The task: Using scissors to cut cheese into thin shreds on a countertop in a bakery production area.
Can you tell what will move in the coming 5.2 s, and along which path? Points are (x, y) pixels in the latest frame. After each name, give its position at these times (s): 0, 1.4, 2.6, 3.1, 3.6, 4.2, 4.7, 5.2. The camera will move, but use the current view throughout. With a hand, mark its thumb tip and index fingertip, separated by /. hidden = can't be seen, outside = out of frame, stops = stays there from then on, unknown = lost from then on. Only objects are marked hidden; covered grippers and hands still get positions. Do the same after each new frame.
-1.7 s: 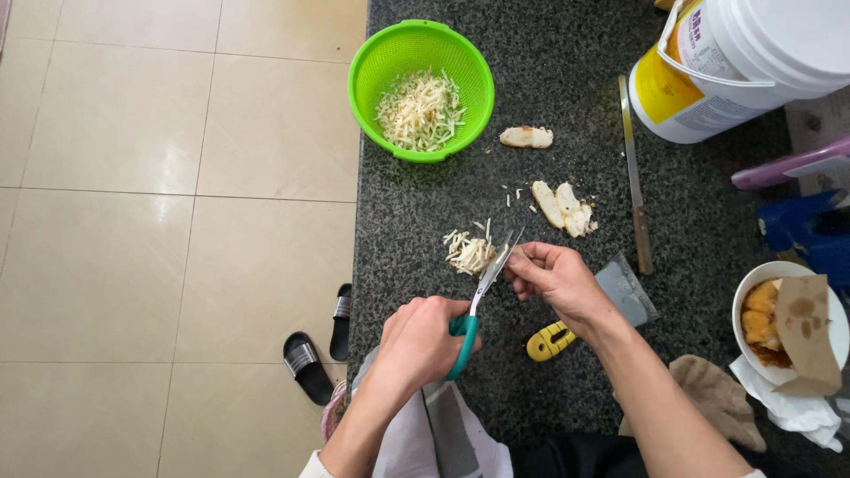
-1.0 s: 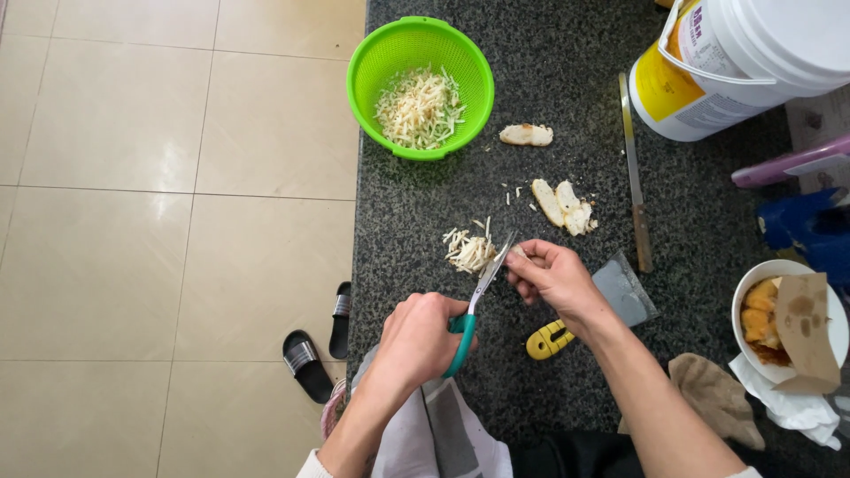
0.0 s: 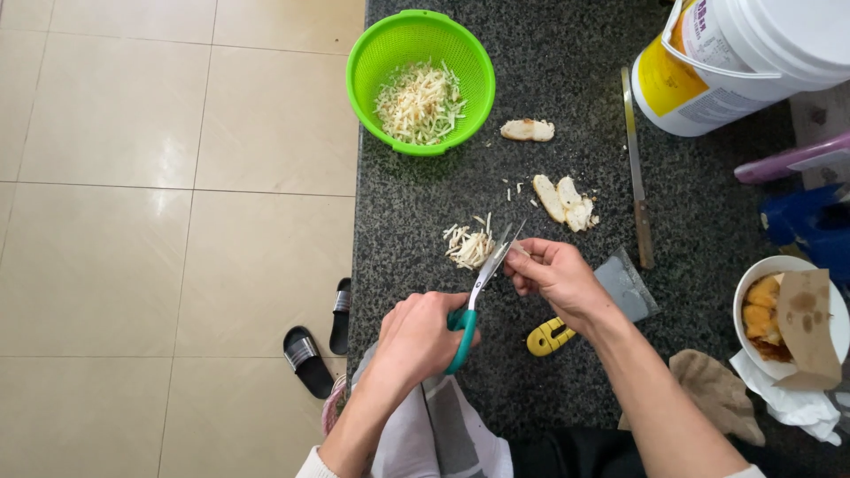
left hand: (482, 332)/(473, 322) (484, 333)/(477, 319) (483, 330)/(468, 308) (485, 330)/(471, 308) (485, 331)/(470, 339) (482, 333)/(474, 332) (483, 333)/(471, 303) (482, 332)/(475, 329)

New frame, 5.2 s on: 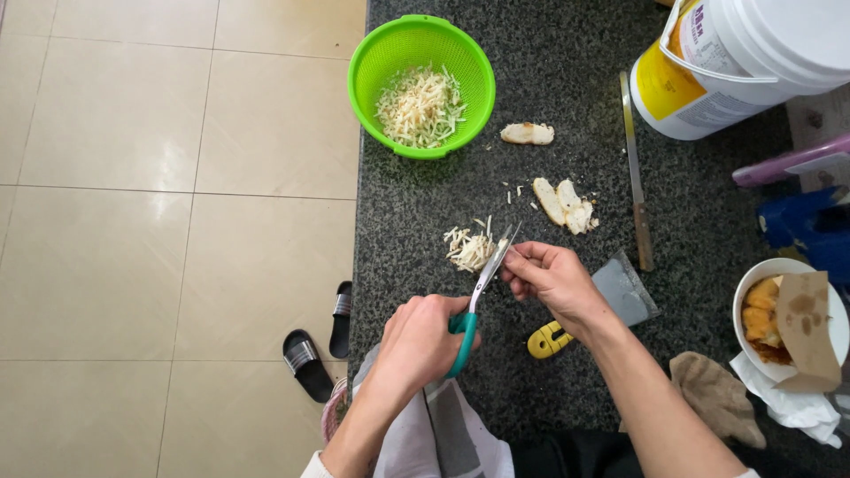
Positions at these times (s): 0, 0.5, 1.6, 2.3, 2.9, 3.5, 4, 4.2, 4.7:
left hand: (482, 334)/(475, 331) (477, 336)/(473, 336) (483, 334)/(473, 318) (480, 336)/(470, 340) (480, 332)/(468, 312) (483, 336)/(475, 320) (478, 338)/(476, 336) (476, 339)/(476, 336) (482, 336)/(472, 327)

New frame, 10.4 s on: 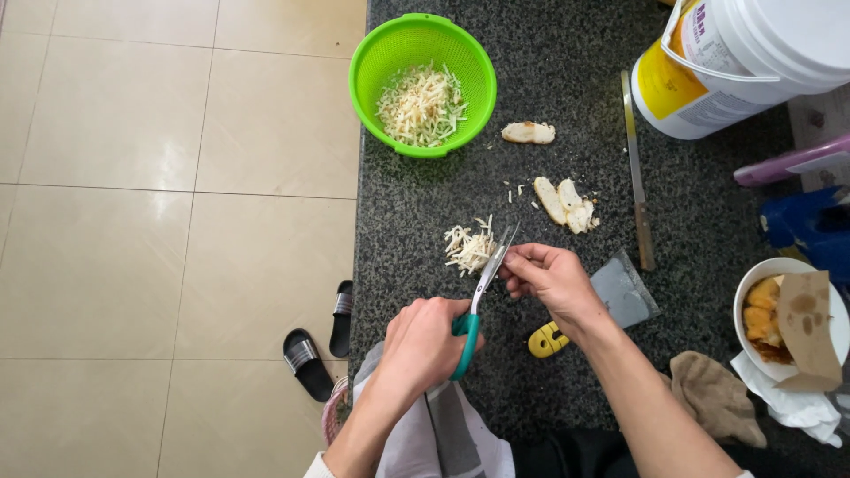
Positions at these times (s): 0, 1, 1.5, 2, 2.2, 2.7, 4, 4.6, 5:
left hand: (471, 341)/(470, 341) (474, 336)/(470, 337) (473, 340)/(468, 337) (471, 341)/(473, 340) (472, 338)/(470, 333) (471, 339)/(466, 339) (478, 335)/(467, 344) (488, 327)/(473, 332) (478, 330)/(467, 315)
right hand: (506, 259)/(499, 261) (509, 255)/(502, 256) (506, 258)/(501, 262) (505, 261)/(501, 266) (505, 259)/(499, 260) (505, 258)/(501, 261) (497, 264)/(493, 267) (520, 252)/(508, 242) (514, 254)/(506, 240)

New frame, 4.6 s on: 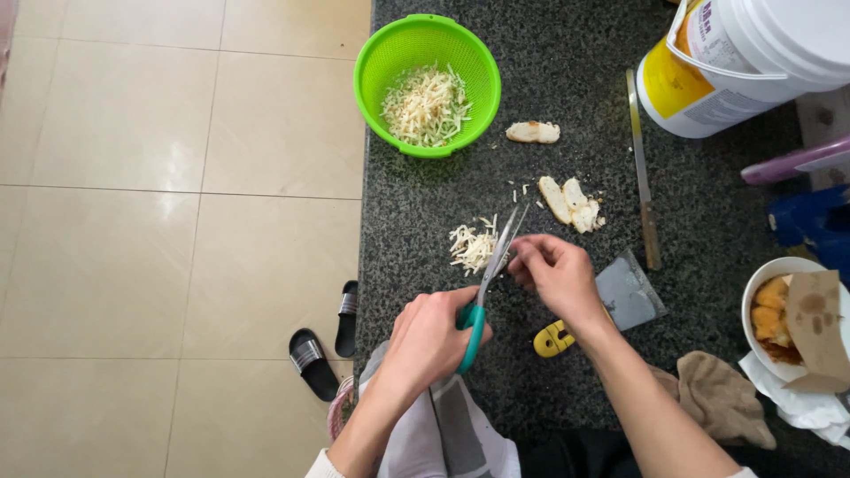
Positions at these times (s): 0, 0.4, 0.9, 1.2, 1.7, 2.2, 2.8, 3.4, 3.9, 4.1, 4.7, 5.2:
teal-handled scissors: (482, 291) (473, 292) (465, 276) (468, 270) (477, 263) (475, 276) (473, 284) (469, 292) stops
oblong cheese slice: (533, 131) (533, 131) (533, 131) (533, 131) (584, 143) (567, 183) (601, 228) (529, 262) (518, 270) stops
left hand: (495, 326)/(480, 331) (484, 329)/(474, 314) (474, 313)/(469, 277) (479, 303)/(473, 272) (484, 298)/(477, 271) (480, 314)/(469, 282) (464, 318)/(462, 320) (454, 332)/(466, 285) (458, 332)/(468, 295) (460, 329)/(469, 302) (470, 326)/(472, 294) (464, 331)/(469, 294)
right hand: (527, 251)/(515, 241) (520, 253)/(513, 239) (557, 219)/(563, 192) (597, 153)/(607, 113) (583, 168)/(589, 132) (566, 205)/(576, 180) (596, 235)/(594, 218) (512, 257)/(514, 250) (502, 266)/(503, 268) (502, 267)/(500, 268) (511, 260)/(508, 260) (505, 265)/(504, 264)

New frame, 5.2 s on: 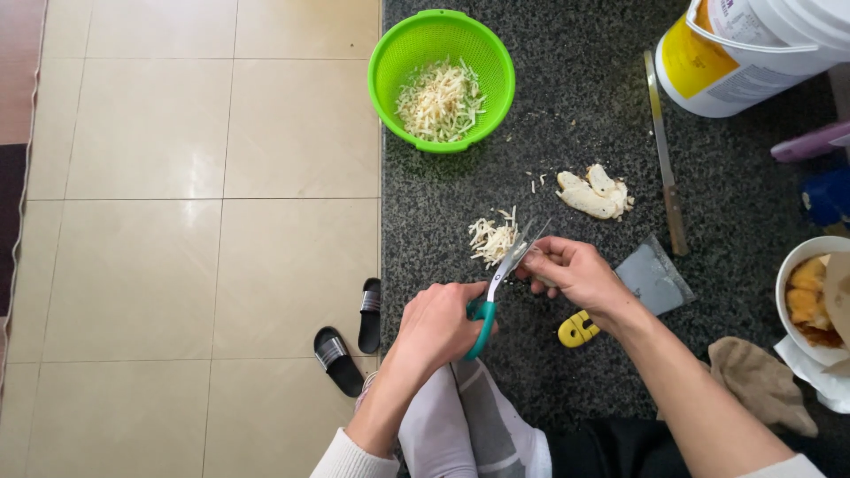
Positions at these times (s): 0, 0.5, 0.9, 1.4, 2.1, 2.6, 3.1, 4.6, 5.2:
left hand: (483, 326)/(488, 288) (490, 324)/(488, 304) (491, 319)/(489, 291) (493, 321)/(488, 291) (495, 326)/(492, 311) (491, 323)/(488, 287) (487, 324)/(488, 290) (494, 319)/(487, 289) (495, 321)/(493, 301)

